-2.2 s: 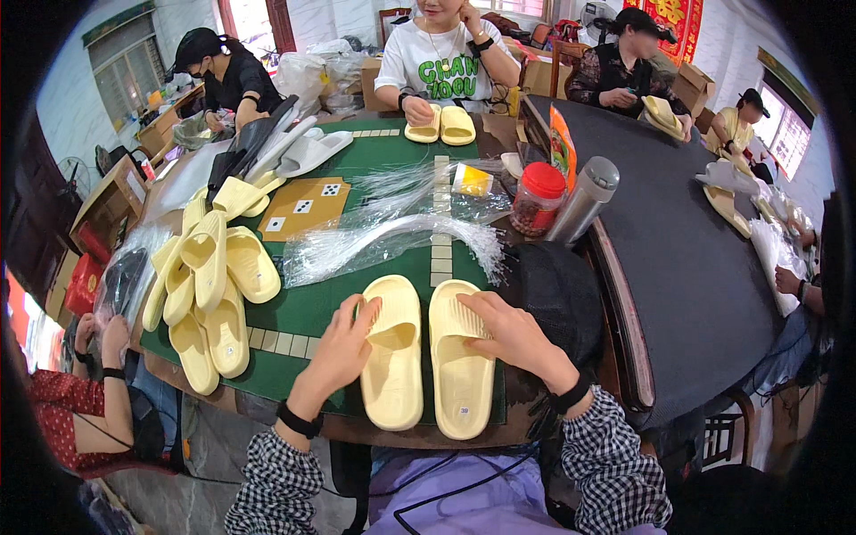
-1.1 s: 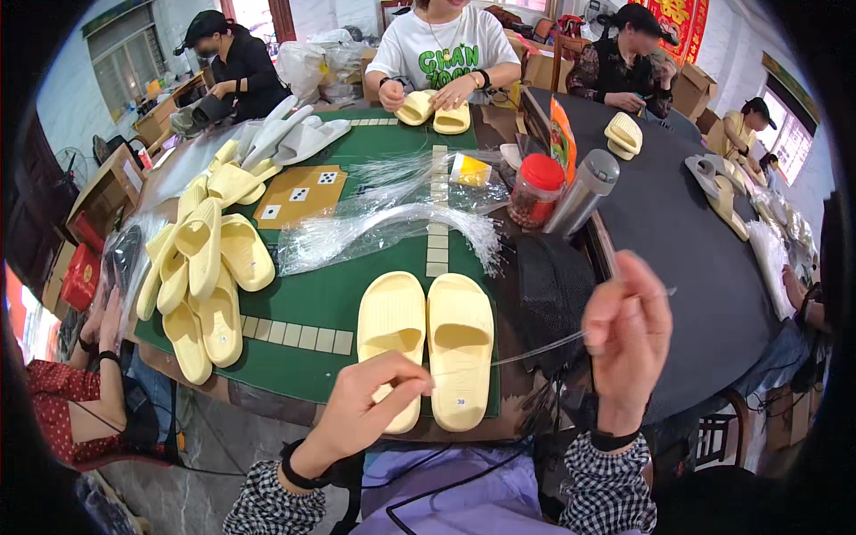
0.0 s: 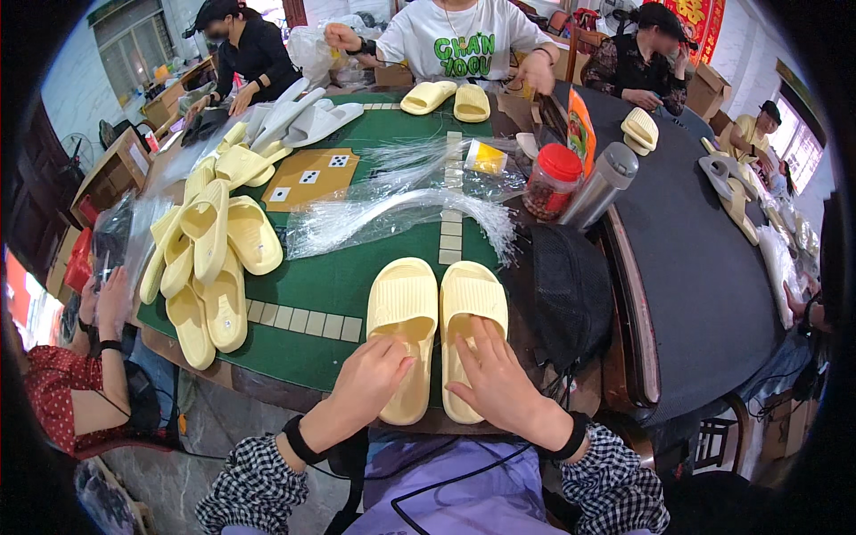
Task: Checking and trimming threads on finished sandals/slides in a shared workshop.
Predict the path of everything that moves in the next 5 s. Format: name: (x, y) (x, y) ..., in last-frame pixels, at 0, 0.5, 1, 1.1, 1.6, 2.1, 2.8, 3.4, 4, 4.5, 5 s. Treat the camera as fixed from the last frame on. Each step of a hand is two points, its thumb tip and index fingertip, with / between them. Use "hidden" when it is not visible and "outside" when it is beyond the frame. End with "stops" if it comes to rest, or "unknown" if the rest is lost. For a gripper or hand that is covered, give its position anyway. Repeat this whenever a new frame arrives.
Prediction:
left hand: (411, 362)/(402, 355) (426, 344)/(413, 341) (447, 350)/(420, 315) (452, 346)/(418, 320) (454, 335)/(417, 327) (461, 332)/(431, 326) (470, 332)/(451, 308) (473, 231)/(472, 231) (260, 494)/(266, 490) (383, 524)/(378, 527) outside
right hand: (454, 379)/(463, 336) (502, 275)/(510, 280) (484, 265)/(488, 260) (474, 263)/(475, 255) (508, 270)/(502, 268) (455, 263)/(446, 223) (452, 245)/(457, 244) (476, 225)/(476, 222) (466, 235)/(461, 219) (453, 276)/(452, 273) (456, 299)/(453, 292)

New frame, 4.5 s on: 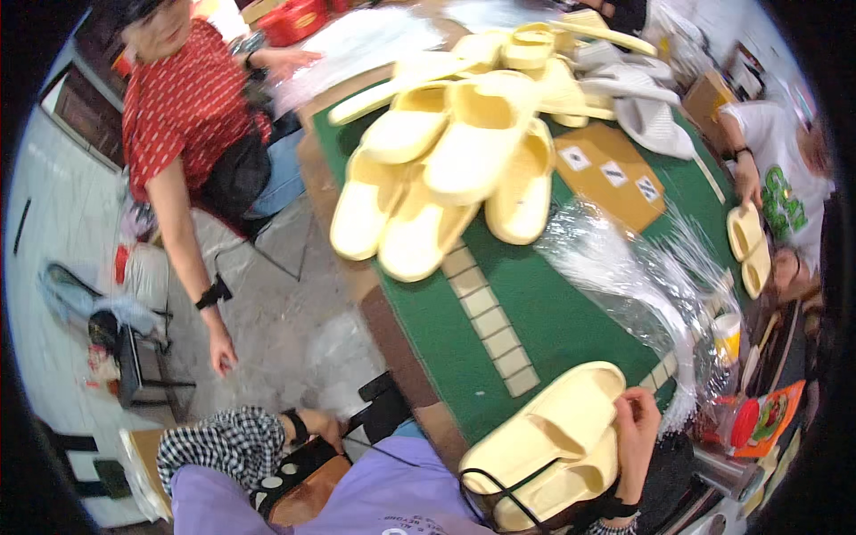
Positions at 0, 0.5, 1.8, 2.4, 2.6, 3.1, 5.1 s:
green woven sack: (207, 470) (207, 470) (266, 456) (240, 384) (224, 372) (200, 337) (293, 354)
left hand: (344, 455)/(337, 447) (305, 479)/(311, 468) (321, 471)/(318, 474) (260, 325)/(265, 314) (254, 339)/(251, 324) (248, 333)/(220, 298) (432, 384)/(433, 371)
right hand: (618, 401)/(620, 398) (600, 426)/(607, 422) (650, 327)/(649, 324) (513, 271)/(513, 272) (524, 301)/(523, 302) (662, 405)/(656, 405) (630, 425)/(629, 425)

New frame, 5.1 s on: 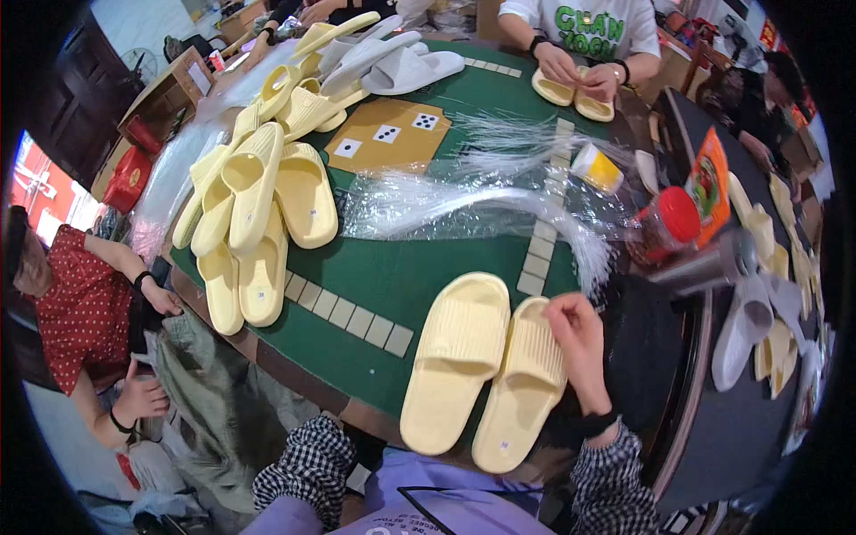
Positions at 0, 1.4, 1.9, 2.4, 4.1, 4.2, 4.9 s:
left hand: (398, 400)/(395, 390) (516, 294)/(526, 284) (538, 298)/(538, 298) (532, 273)/(535, 274) (528, 292)/(527, 288) stops
right hand: (553, 314)/(553, 314) (544, 283)/(542, 285) (547, 285)/(546, 285) (566, 284)/(564, 277) (551, 299)/(554, 297) stops

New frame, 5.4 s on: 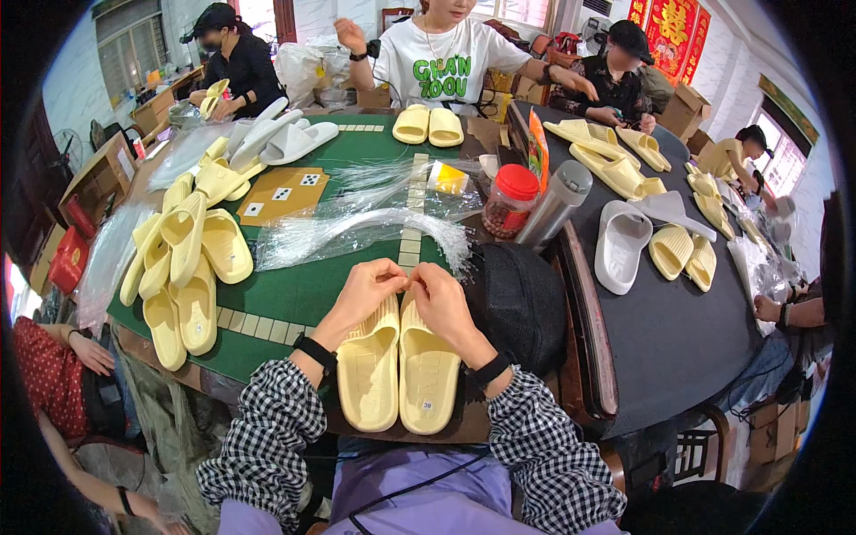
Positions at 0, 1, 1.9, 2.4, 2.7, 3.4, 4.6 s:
pale yellow slide sandal: (368, 361) (368, 345) (365, 340) (366, 344) (323, 326) (159, 234) (168, 232)
pale yellow slide sandal with size sticker: (428, 364) (428, 364) (430, 343) (427, 348) (393, 346) (199, 246) (202, 259)
light grey slide sandal: (621, 246) (621, 246) (621, 246) (621, 246) (629, 243) (688, 216) (349, 350)
light grey slide sandal with size sticker: (671, 213) (671, 213) (678, 216) (685, 215) (672, 212) (702, 233) (433, 331)
left hand: (404, 280)/(404, 280) (396, 386)/(397, 363) (407, 378)/(409, 340) (416, 374)/(410, 337) (383, 367)/(373, 334) (209, 269)/(196, 243) (329, 359)/(313, 302)
right hand: (417, 282)/(419, 279) (428, 253)/(427, 253) (647, 221)/(675, 203) (650, 246)/(679, 233) (648, 240)/(651, 240) (719, 217)/(710, 211) (446, 314)/(451, 301)

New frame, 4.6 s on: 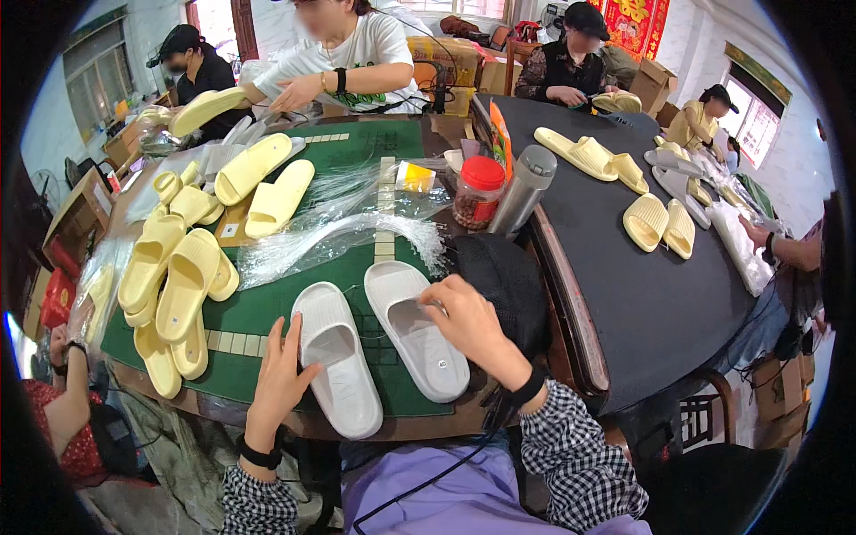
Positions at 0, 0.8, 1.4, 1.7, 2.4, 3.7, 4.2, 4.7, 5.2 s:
light grey slide sandal: (337, 358) (350, 348) (355, 357) stops
thin clear plastic tie: hidden hidden hidden hidden hidden hidden (450, 298) (485, 303) (468, 426)
left hand: (319, 370)/(296, 316) (317, 350)/(319, 297) (331, 335)/(335, 300) (319, 267)/(304, 245) (327, 273)/(313, 249) (326, 265)/(312, 244) (369, 281)/(377, 258) (390, 331)/(394, 329) (378, 447)/(375, 442)
right hand: (427, 313)/(430, 299) (422, 321)/(410, 282) (444, 252)/(441, 250) (436, 256)/(438, 242) (420, 248)/(418, 246) (694, 230)/(681, 232) (495, 264)/(482, 270) (582, 254)/(567, 256) (457, 333)/(450, 320)

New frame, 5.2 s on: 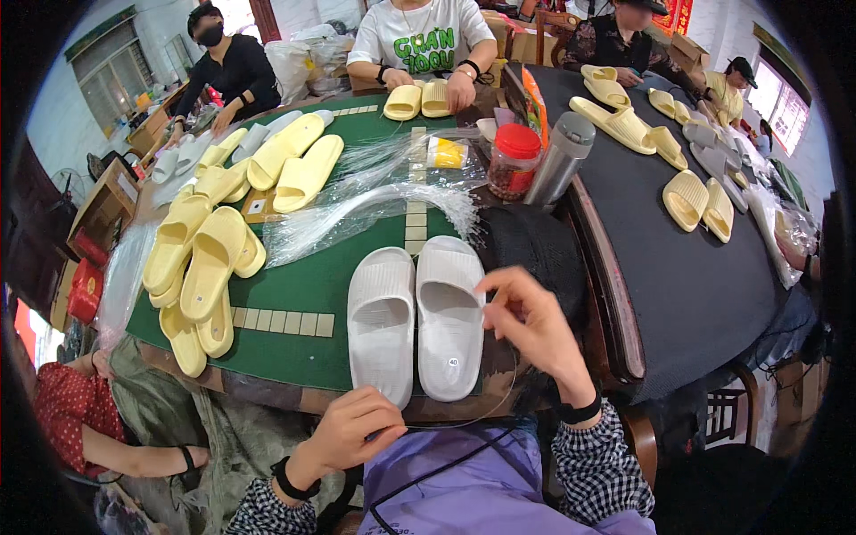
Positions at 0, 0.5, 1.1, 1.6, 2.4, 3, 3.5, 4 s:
light grey slide sandal with size sticker: (449, 318) (449, 318) (449, 318) (452, 317) (454, 339) stops
thin clear plastic tie: (495, 408) hidden hidden hidden hidden hidden hidden (410, 244)
left hand: (401, 426)/(398, 421) (387, 350)/(386, 344) (442, 363)/(405, 295) (427, 325)/(407, 319) (440, 332)/(410, 334) (437, 329)/(406, 327) (423, 347)/(402, 332) (399, 258)/(397, 245)
right hand: (489, 308)/(481, 294) (435, 339)/(444, 297) (419, 293)/(432, 289) (416, 322)/(424, 290) (424, 240)/(417, 230) (412, 249)/(403, 244) (421, 242)/(415, 240) (422, 243)/(416, 241)

